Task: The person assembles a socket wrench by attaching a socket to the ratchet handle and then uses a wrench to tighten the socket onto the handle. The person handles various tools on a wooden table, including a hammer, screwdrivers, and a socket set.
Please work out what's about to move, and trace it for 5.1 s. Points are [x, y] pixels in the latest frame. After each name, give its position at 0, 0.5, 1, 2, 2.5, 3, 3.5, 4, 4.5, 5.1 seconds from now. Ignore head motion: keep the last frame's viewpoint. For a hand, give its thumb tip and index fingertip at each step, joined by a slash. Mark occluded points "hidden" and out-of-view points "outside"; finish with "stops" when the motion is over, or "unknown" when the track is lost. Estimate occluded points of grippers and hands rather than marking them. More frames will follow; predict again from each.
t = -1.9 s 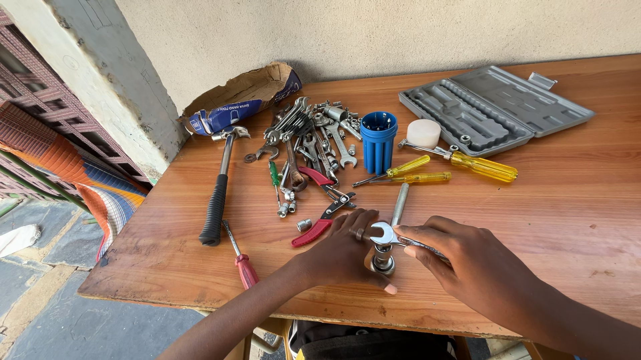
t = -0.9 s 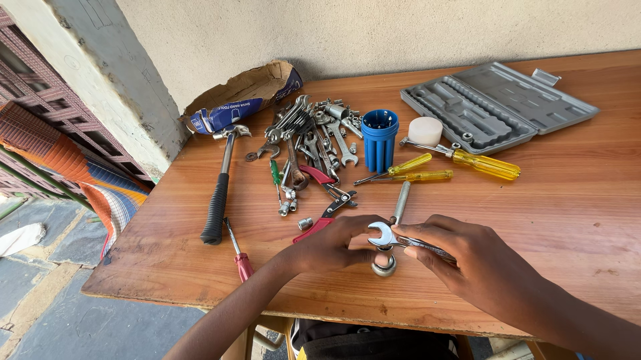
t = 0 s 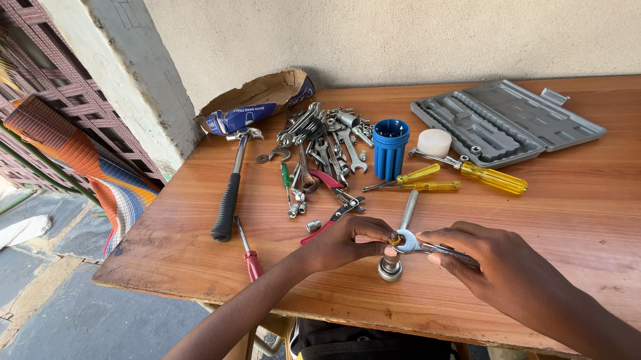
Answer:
silver open-end wrench: [433, 248] [426, 247] [426, 245] [422, 246] [425, 241] [431, 237] [439, 239] [449, 248] [443, 246] [442, 246]
silver ratchet handle with socket: [406, 222] [406, 222] [406, 222] [423, 230] [421, 262] [459, 289] stops
bolt with brass-coloured nut: [396, 241] [392, 238] [393, 236] [389, 239] [391, 238] [400, 232] [403, 234] [409, 243] stops
left hand: [392, 254]/[400, 243] [389, 251]/[395, 233] [389, 270]/[405, 227] [378, 286]/[429, 218] [378, 288]/[419, 239] [383, 282]/[418, 245] [404, 255]/[409, 239] [405, 259]/[412, 252] [404, 255]/[413, 250] [404, 255]/[414, 244]
right hand: [431, 262]/[421, 236] [423, 261]/[409, 228] [425, 259]/[409, 226] [424, 260]/[409, 228] [428, 253]/[409, 224] [430, 248]/[417, 225] [438, 251]/[424, 228] [457, 267]/[444, 243] [447, 261]/[431, 236] [446, 261]/[426, 237]

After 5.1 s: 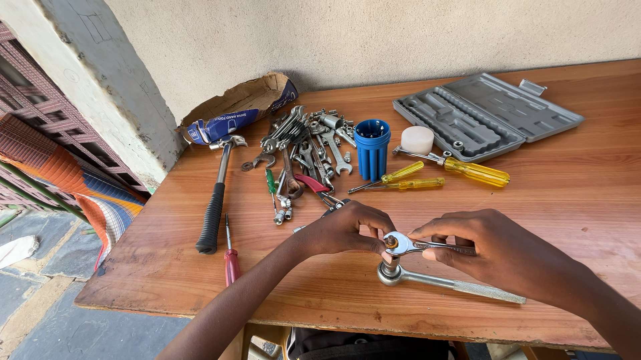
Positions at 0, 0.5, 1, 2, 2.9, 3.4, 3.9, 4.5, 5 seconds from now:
silver open-end wrench: [423, 246] [423, 244] [417, 239] [407, 246] [408, 248] [411, 248] [414, 244] [410, 246] [415, 243]
left hand: [387, 256]/[397, 244] [386, 260]/[398, 242] [382, 253]/[389, 236] [381, 257]/[380, 241] [380, 256]/[384, 245] stops
right hand: [426, 261]/[407, 237] [426, 257]/[406, 235] [408, 255]/[397, 233] [400, 263]/[381, 228] [418, 264]/[412, 244] [425, 264]/[407, 240] [426, 259]/[405, 242] [422, 265]/[390, 245] [427, 256]/[395, 245]

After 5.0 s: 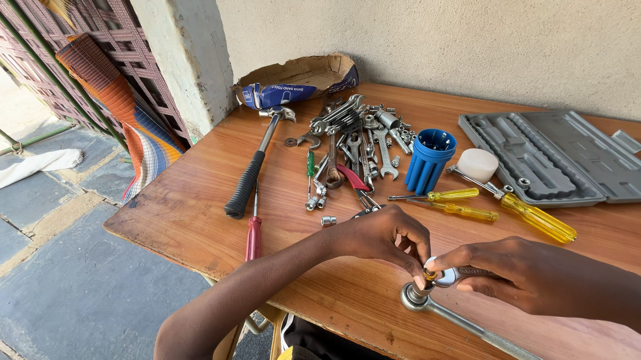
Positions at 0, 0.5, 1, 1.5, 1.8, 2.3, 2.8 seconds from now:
silver open-end wrench: [457, 275] [448, 276] [448, 273] [444, 279] [446, 280] [449, 281] [459, 283]
right hand: [467, 293]/[433, 269] [470, 289]/[439, 273] [473, 288]/[434, 270] [471, 294]/[447, 274] [471, 307]/[443, 274] [469, 317]/[436, 265] [466, 315]/[449, 262]

